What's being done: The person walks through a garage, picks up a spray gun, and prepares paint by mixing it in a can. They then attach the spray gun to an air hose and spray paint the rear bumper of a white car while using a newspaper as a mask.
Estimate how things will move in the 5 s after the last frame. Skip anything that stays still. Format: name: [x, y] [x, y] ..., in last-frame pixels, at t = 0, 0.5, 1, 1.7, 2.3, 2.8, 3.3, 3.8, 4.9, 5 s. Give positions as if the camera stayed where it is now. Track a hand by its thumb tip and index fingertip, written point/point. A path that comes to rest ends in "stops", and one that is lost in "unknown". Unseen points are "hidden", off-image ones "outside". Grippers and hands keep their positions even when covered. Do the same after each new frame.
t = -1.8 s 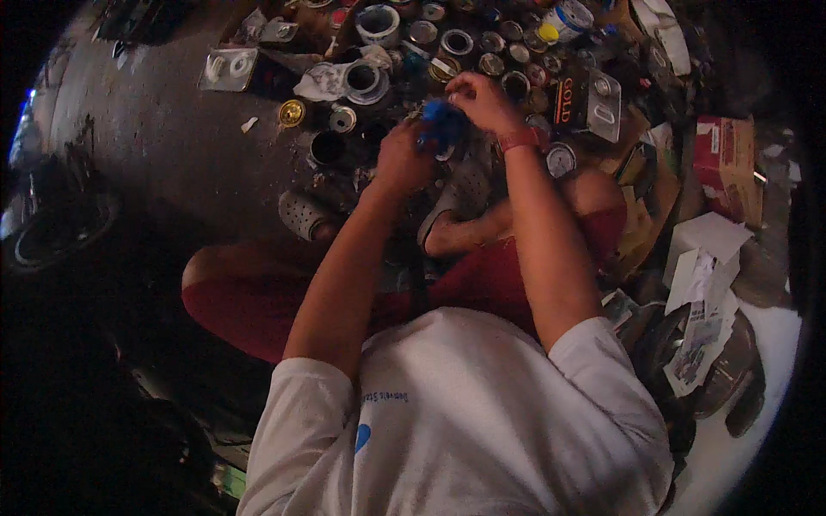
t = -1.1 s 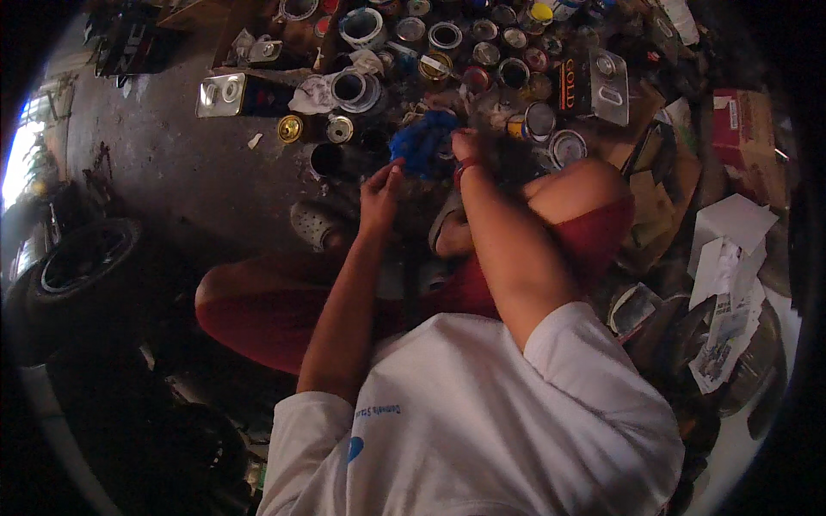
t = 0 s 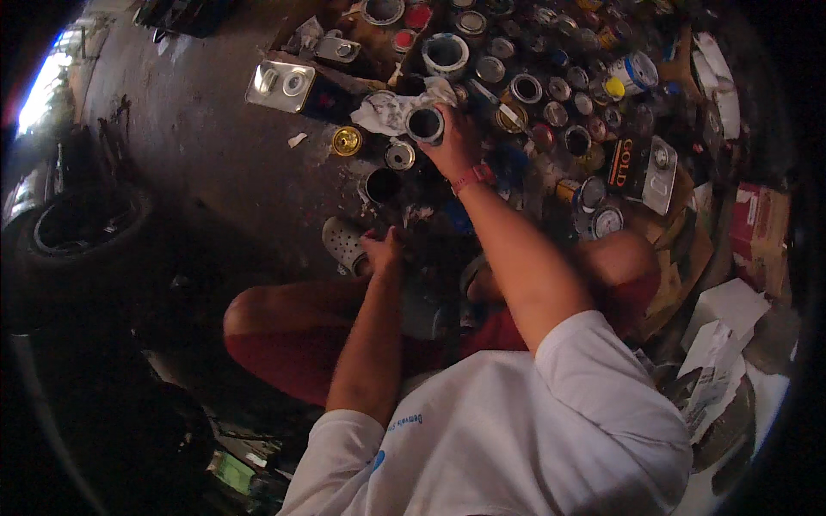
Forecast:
ribbed silver paint can: [426, 125] [451, 131] [448, 160] [464, 183] [450, 190] [438, 192] [424, 196] [428, 185] [434, 113] [434, 113]
metal spray gun with cup: [381, 190] [380, 192] [386, 198] [407, 218] [401, 217] [400, 214] [398, 212] [400, 206] [315, 114] [334, 90]
left hand: [391, 225]/[370, 227] [393, 208]/[368, 203] [408, 204]/[390, 195] [418, 208]/[397, 192] [425, 208]/[405, 192] unknown
right hand: [418, 143]/[435, 104] [454, 152]/[454, 104] [473, 175]/[445, 125] [494, 199]/[451, 152] [487, 206]/[425, 172] [478, 208]/[407, 184] [471, 199]/[389, 193] [468, 195]/[396, 183] [571, 170]/[617, 173] [581, 187]/[621, 204]

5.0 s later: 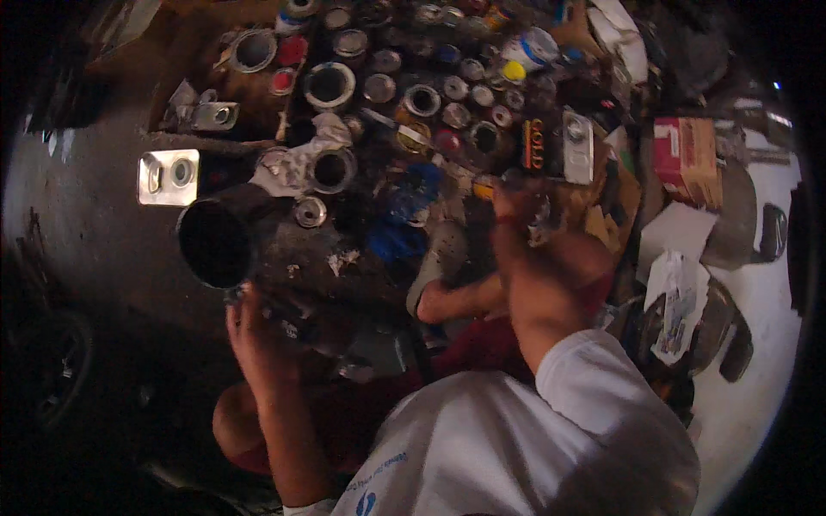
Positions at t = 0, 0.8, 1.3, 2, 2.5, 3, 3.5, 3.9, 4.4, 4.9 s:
metal spray gun with cup: [225, 255] [121, 201] hidden hidden hidden hidden hidden hidden hidden hidden
left hand: [246, 283]/[255, 279] [96, 264]/[129, 242] unknown

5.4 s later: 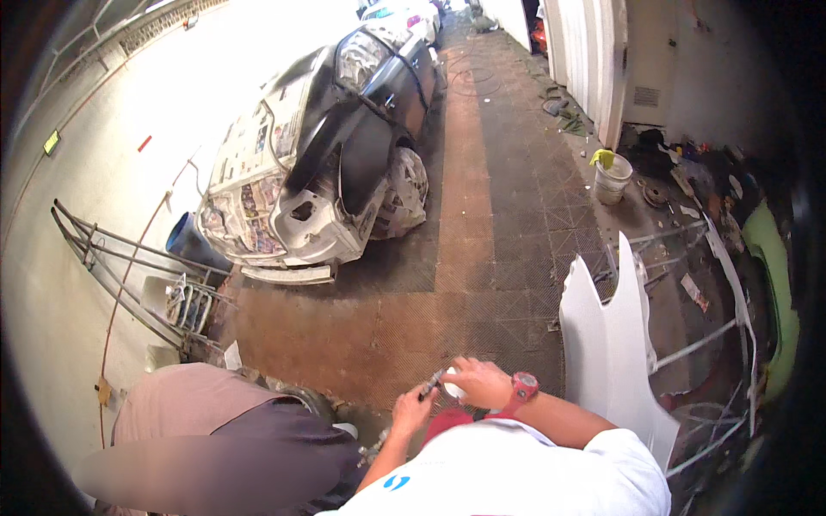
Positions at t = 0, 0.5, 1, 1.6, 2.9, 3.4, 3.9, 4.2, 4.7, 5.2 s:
metal spray gun with cup: [432, 383] [448, 232] [472, 138] [463, 90] [465, 74] [470, 53] [481, 52] [476, 50] [470, 38] [479, 38]
round white spray cup lid: [453, 382] [464, 215] [484, 124] [471, 89] [467, 75] [473, 53] [481, 52] [477, 50] [471, 38] [480, 38]
white folding door: [583, 67] [583, 67] [583, 67] [583, 67] [583, 67] [540, 0] outside outside outside outside
left hand: [437, 391]/[429, 388] [451, 232]/[446, 235] [472, 137]/[467, 140] [463, 89]/[460, 94] [473, 73]/[469, 77] [472, 52]/[469, 54] [484, 51]/[481, 54] [480, 49]/[477, 52] [472, 37]/[467, 39] [482, 38]/[481, 40]
right hand: [462, 400]/[441, 381] [468, 229]/[456, 210] [484, 132]/[479, 120] [476, 68]/[476, 61] [522, 18]/[525, 19] outside outside outside outside outside

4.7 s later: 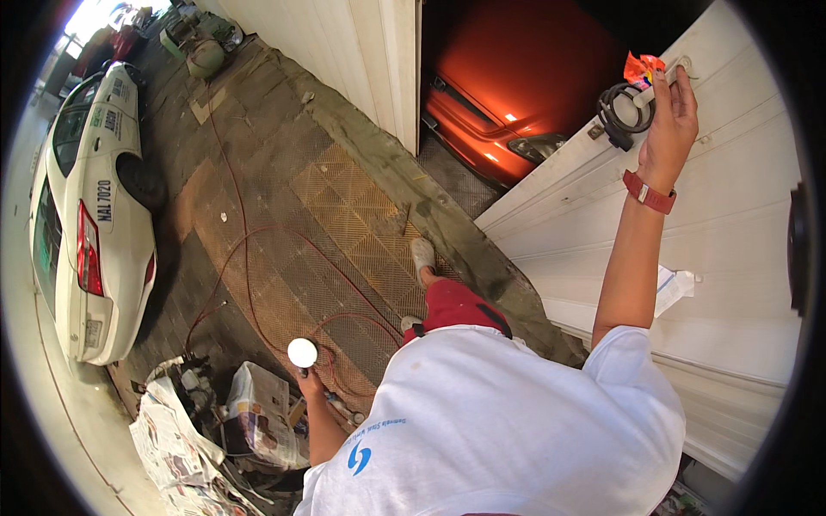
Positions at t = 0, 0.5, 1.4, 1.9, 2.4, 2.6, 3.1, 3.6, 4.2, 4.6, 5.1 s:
metal spray gun with cup: [306, 364] [335, 350] [350, 316] [343, 317] [220, 250] [209, 245] [311, 258] [259, 313] [190, 311] [178, 296] [174, 323]
round white spray cup lid: [302, 352] [330, 339] [344, 305] [335, 308] [219, 241] [211, 236] [304, 263] [258, 315] [178, 307] [159, 294] [159, 319]
white folding door: [697, 232] [644, 95] [461, 23] [351, 88] stops
red air hose: [277, 342] [277, 342] [277, 342] [277, 342] [277, 342] [277, 342] [277, 342] [277, 342] [277, 342] [251, 311] [207, 295]
left hand: [307, 362]/[297, 367] [345, 347]/[347, 355] [355, 315]/[358, 328] [345, 313]/[352, 330] [218, 249]/[221, 264] [209, 242]/[209, 258] [305, 241]/[326, 249] [252, 310]/[267, 317] [184, 313]/[199, 325] [176, 301]/[190, 308] [171, 329]/[183, 331]
right hand: [659, 72]/[676, 70] outside outside outside [348, 122]/[348, 117] [356, 110]/[363, 108] [193, 110]/[197, 107] [180, 229]/[183, 226] [187, 299]/[191, 293] [217, 318]/[221, 309] [175, 310]/[179, 310]

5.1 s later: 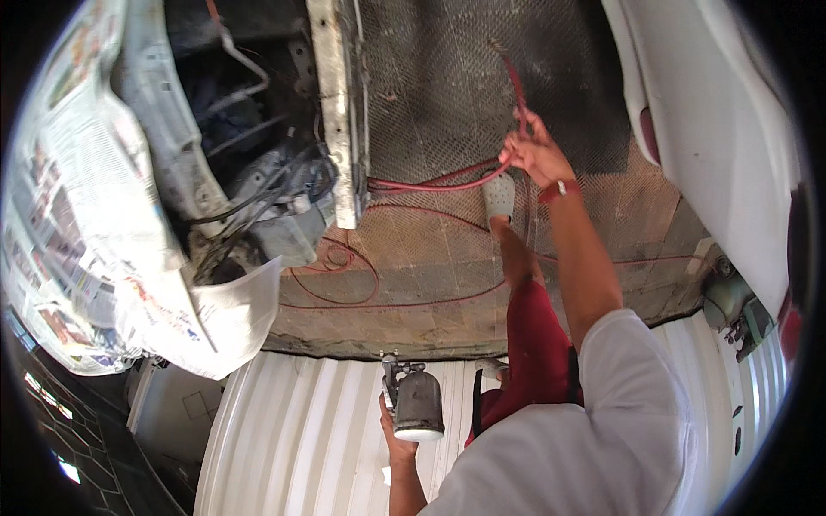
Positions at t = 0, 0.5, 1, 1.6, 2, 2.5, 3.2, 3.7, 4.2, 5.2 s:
metal spray gun with cup: [412, 399] [351, 380] outside hidden [740, 445] [743, 416] hidden hidden hidden [728, 242]
round white spray cup lid: [418, 436] [350, 412] hidden hidden hidden hidden hidden hidden hidden [730, 234]
red air hose: [497, 168] [648, 341] [527, 509] outside [617, 501] [641, 484] hidden [744, 378] [760, 358] [696, 259]
left hand: [400, 402]/[394, 386] [361, 398]/[352, 385] outside outside [737, 444]/[716, 438] [736, 423]/[731, 407] unknown
right hand: [513, 130]/[510, 118] [691, 284]/[676, 223] [472, 496]/[473, 486] [540, 490]/[551, 480] [602, 471]/[608, 462] [645, 455]/[646, 446] [749, 406]/[751, 398] [713, 358]/[712, 348] [729, 345]/[726, 340] [698, 262]/[692, 264]

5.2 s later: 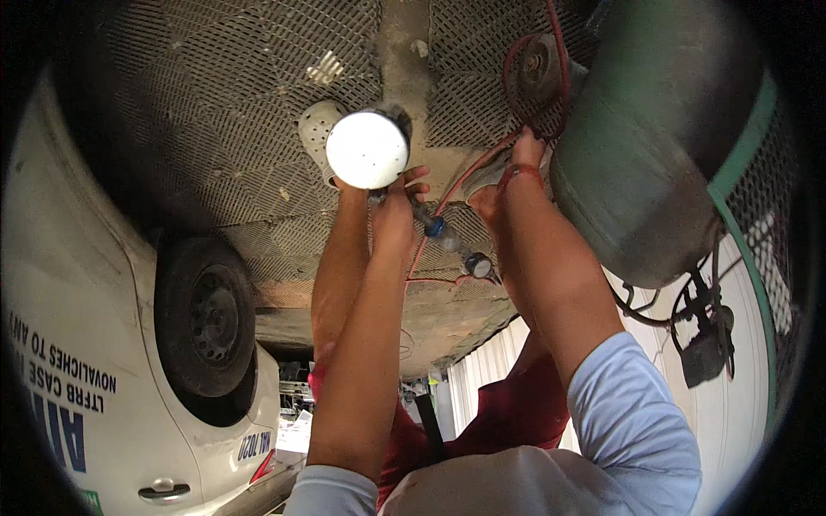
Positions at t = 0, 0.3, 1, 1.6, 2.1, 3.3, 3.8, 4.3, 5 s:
metal spray gun with cup: [390, 174] [416, 138] [456, 96] [477, 90] [467, 86] [338, 88] [265, 260] [244, 509] hidden
round white spray cup lid: [366, 150] [404, 114] [487, 77] [521, 98] [515, 88] [368, 58] [222, 227] outside hidden
red air hose: [510, 139] [490, 118] [511, 94] [509, 41] [508, 36] [394, 7] [448, 50] stops
green air compressor: [678, 148] [678, 148] [678, 148] [678, 148] [678, 148] [736, 226] hidden hidden hidden
left hand: [398, 172]/[404, 162] [432, 131]/[432, 122] [486, 119]/[451, 94] [481, 119]/[442, 85] [489, 124]/[433, 94] [367, 103]/[322, 97] [284, 245]/[275, 208] [270, 511]/[260, 490] unknown
right hand: [529, 124]/[535, 131] [495, 114]/[476, 120] [463, 132]/[476, 113] [445, 156]/[471, 135] [646, 336]/[629, 311] [638, 295]/[632, 301] [656, 345]/[653, 328] [638, 357]/[632, 339] unknown

